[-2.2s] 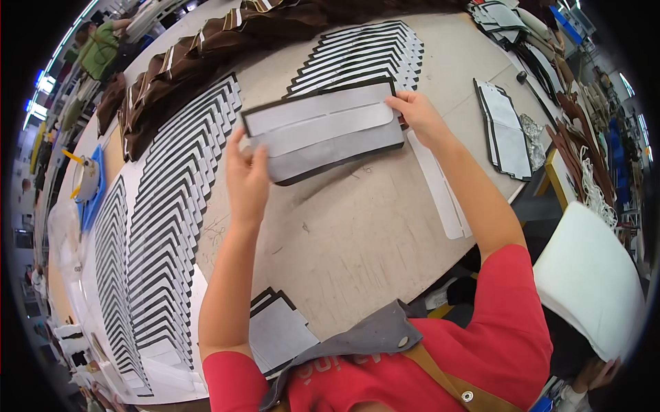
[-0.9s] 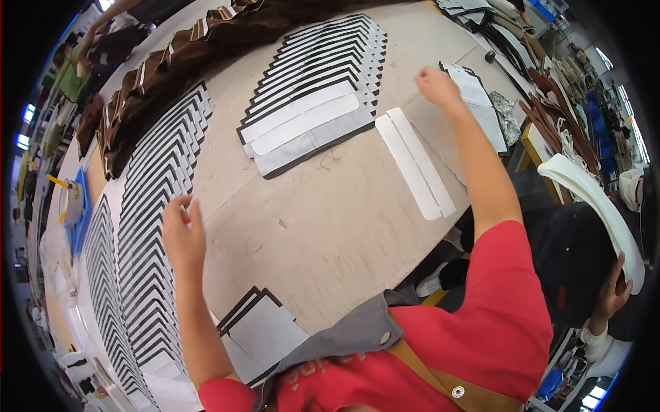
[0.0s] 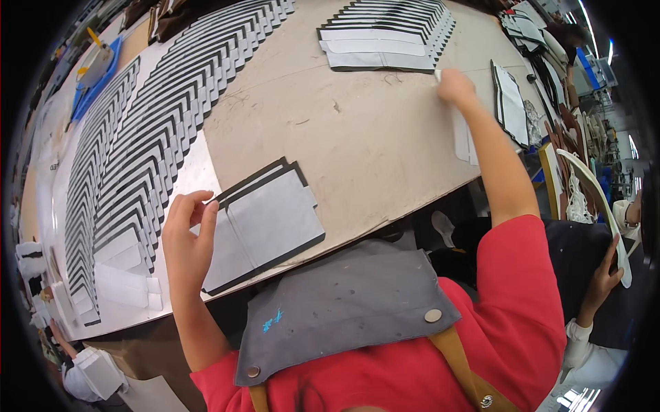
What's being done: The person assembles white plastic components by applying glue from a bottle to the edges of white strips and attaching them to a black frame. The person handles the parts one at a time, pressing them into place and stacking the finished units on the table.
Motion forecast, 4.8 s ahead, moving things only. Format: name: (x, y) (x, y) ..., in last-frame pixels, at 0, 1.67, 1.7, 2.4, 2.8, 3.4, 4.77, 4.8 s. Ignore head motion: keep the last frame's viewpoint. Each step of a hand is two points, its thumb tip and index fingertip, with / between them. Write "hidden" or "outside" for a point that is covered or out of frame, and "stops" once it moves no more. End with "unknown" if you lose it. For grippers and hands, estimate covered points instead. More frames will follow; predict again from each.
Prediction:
white slotted strip: (461, 126) (245, 230) stops
left hand: (212, 205)/(208, 199) (204, 269)/(199, 256) (203, 269)/(198, 255) (204, 268)/(199, 250) (202, 269)/(196, 252) (201, 269)/(195, 251) (224, 253)/(221, 238) (218, 254)/(214, 239)
right hand: (447, 81)/(447, 81) (311, 213)/(298, 197) (311, 213)/(297, 197) (311, 214)/(297, 199) (308, 212)/(295, 195) (317, 205)/(305, 191) (253, 200)/(247, 196) (253, 200)/(247, 196)

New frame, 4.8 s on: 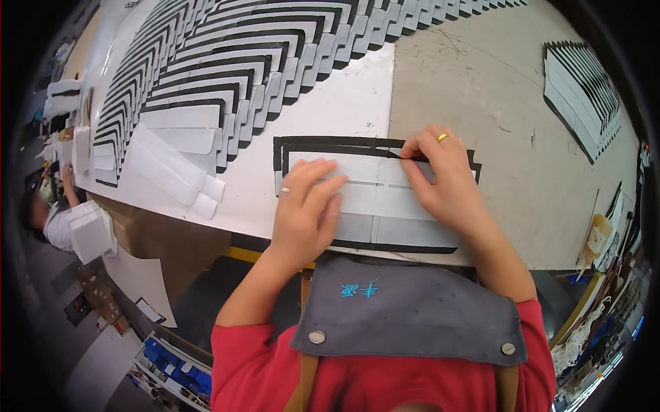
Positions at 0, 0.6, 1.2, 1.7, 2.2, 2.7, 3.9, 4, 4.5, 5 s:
black-edged grey panel: (377, 200) (377, 194) (378, 196) (406, 187) (557, 112) (555, 105) (560, 103) stops
white slotted strip: (378, 185) (377, 180) (379, 180) (409, 172) (561, 101) (561, 96) stops
left hand: (332, 195)/(341, 177) (322, 191)/(343, 171) (316, 184)/(320, 158) (310, 153)/(296, 116) (516, 52)/(519, 27) (527, 54)/(526, 28) (544, 106)/(552, 100) (544, 106)/(553, 99) (615, 175)/(620, 176) unknown
right hand: (412, 163)/(411, 156) (418, 216)/(418, 177) (461, 174)/(460, 165) (492, 186)/(499, 181) (595, 134)/(595, 128) (587, 120)/(592, 120) (596, 125)/(597, 118) (605, 139)/(605, 133) (603, 258)/(599, 258) (605, 282)/(604, 279)

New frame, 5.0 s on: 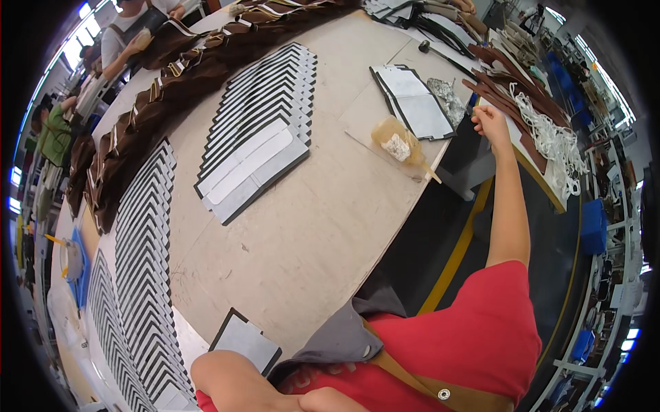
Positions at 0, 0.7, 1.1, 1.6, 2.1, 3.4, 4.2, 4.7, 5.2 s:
bunch of white slotted strips: outside outside outside outside (146, 317) (215, 272) (195, 276) stops
white slotted strip: hidden hidden hidden hidden hidden (292, 258) (290, 255) (279, 289) (282, 286)
right hand: (476, 108)/(473, 109) (320, 171)/(316, 172) (270, 211)/(267, 210) (269, 235)/(267, 235) (228, 257)/(226, 261) (302, 246)/(308, 241) (273, 255)/(275, 248) (274, 281)/(271, 282) (281, 282)/(280, 282)

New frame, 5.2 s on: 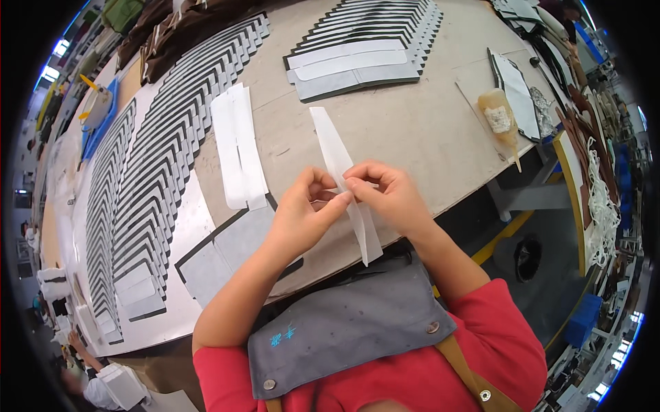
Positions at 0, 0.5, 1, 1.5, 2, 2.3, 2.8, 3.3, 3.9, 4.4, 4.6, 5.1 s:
bunch of white slotted strips: (238, 147) (238, 147) (238, 147) (238, 147) (240, 147) (238, 142) (240, 143) (262, 129) (273, 163) (209, 146) stops
white slotted strip: (346, 187) (356, 186) (465, 98) (372, 163) (363, 166) (363, 163) (363, 163) (363, 163) (411, 142) (410, 157) stops
white slotted strip: hidden (350, 188) (287, 194) (310, 182) (363, 166) stops
white slotted strip: hidden hidden hidden hidden hidden hidden hidden (320, 143) (313, 182) stops
amber glue bottle with nozzle: (498, 117) (498, 117) (498, 117) (498, 117) (498, 117) (498, 117) (498, 117) (498, 117) (498, 117) (497, 115) (497, 115) (512, 107)
left hand: (345, 196)/(332, 189) (348, 198)/(345, 190) (269, 187)/(268, 185) (295, 189)/(282, 170) (236, 161)/(217, 143) (232, 156)/(223, 147) (289, 182)/(282, 156) (279, 178)/(275, 151) (272, 171)/(264, 150) (186, 148)/(181, 140) (303, 154)/(302, 130) (402, 185)/(408, 172)
right hand: (350, 181)/(344, 182) (358, 185)/(360, 183) (480, 123)/(473, 125) (357, 155)/(363, 152) (346, 164)/(352, 160) (329, 167)/(334, 159) (290, 203)/(300, 174) (345, 160)/(341, 158) (406, 155)/(403, 140) (496, 108)/(507, 113) (488, 117)/(510, 117) (528, 102)/(508, 98)

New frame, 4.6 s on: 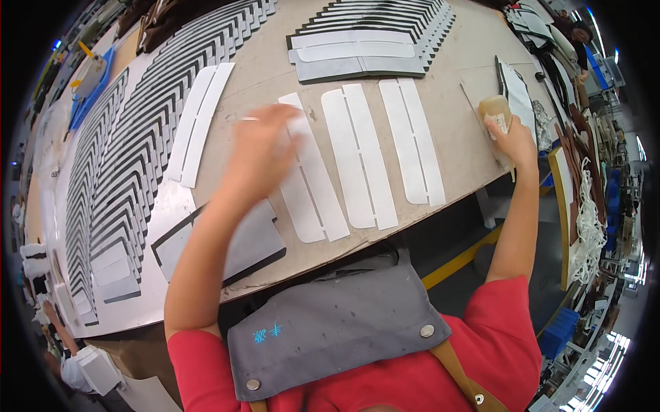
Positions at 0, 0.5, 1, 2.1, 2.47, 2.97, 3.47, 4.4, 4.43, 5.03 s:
amber glue bottle with nozzle: (497, 121) (515, 115) (431, 58) (303, 46) (301, 45) (300, 64) (325, 117) (303, 45) (303, 45) (305, 60)
left hand: (294, 138)/(296, 113) (395, 180)/(402, 168) (301, 165)/(301, 142) (273, 166)/(272, 150) unknown
right hand: (488, 121)/(509, 125) (532, 112)/(511, 105) (453, 58)/(425, 57) (320, 39)/(321, 48) (312, 40)/(319, 47) (312, 58)/(321, 63) (333, 120)/(343, 112) (313, 41)/(322, 41) (310, 41)/(320, 41) (312, 63)/(324, 59)

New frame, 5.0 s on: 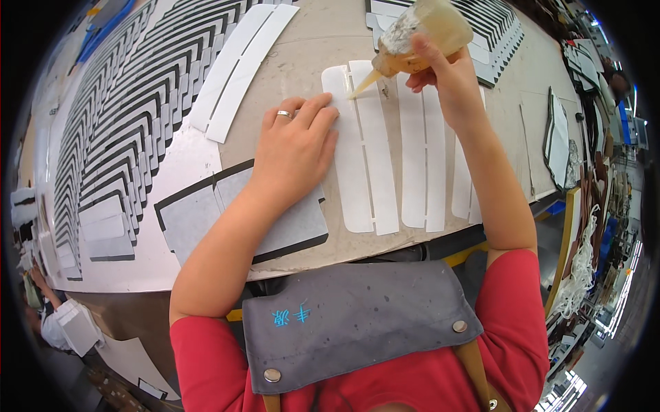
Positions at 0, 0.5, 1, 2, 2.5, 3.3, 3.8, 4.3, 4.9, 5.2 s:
amber glue bottle with nozzle: (423, 37) (440, 28) (424, 27) (464, 183) (434, 31) (448, 52) (456, 128) (513, 81) (484, 58) (487, 95)
right hand: (416, 40)/(415, 38) (447, 25)/(433, 24) (423, 18)/(423, 18) (445, 235)/(462, 142) (424, 31)/(431, 17) (448, 50)/(445, 44) (456, 136)/(454, 115) (531, 90)/(503, 72) (495, 57)/(480, 52) (497, 95)/(482, 85)

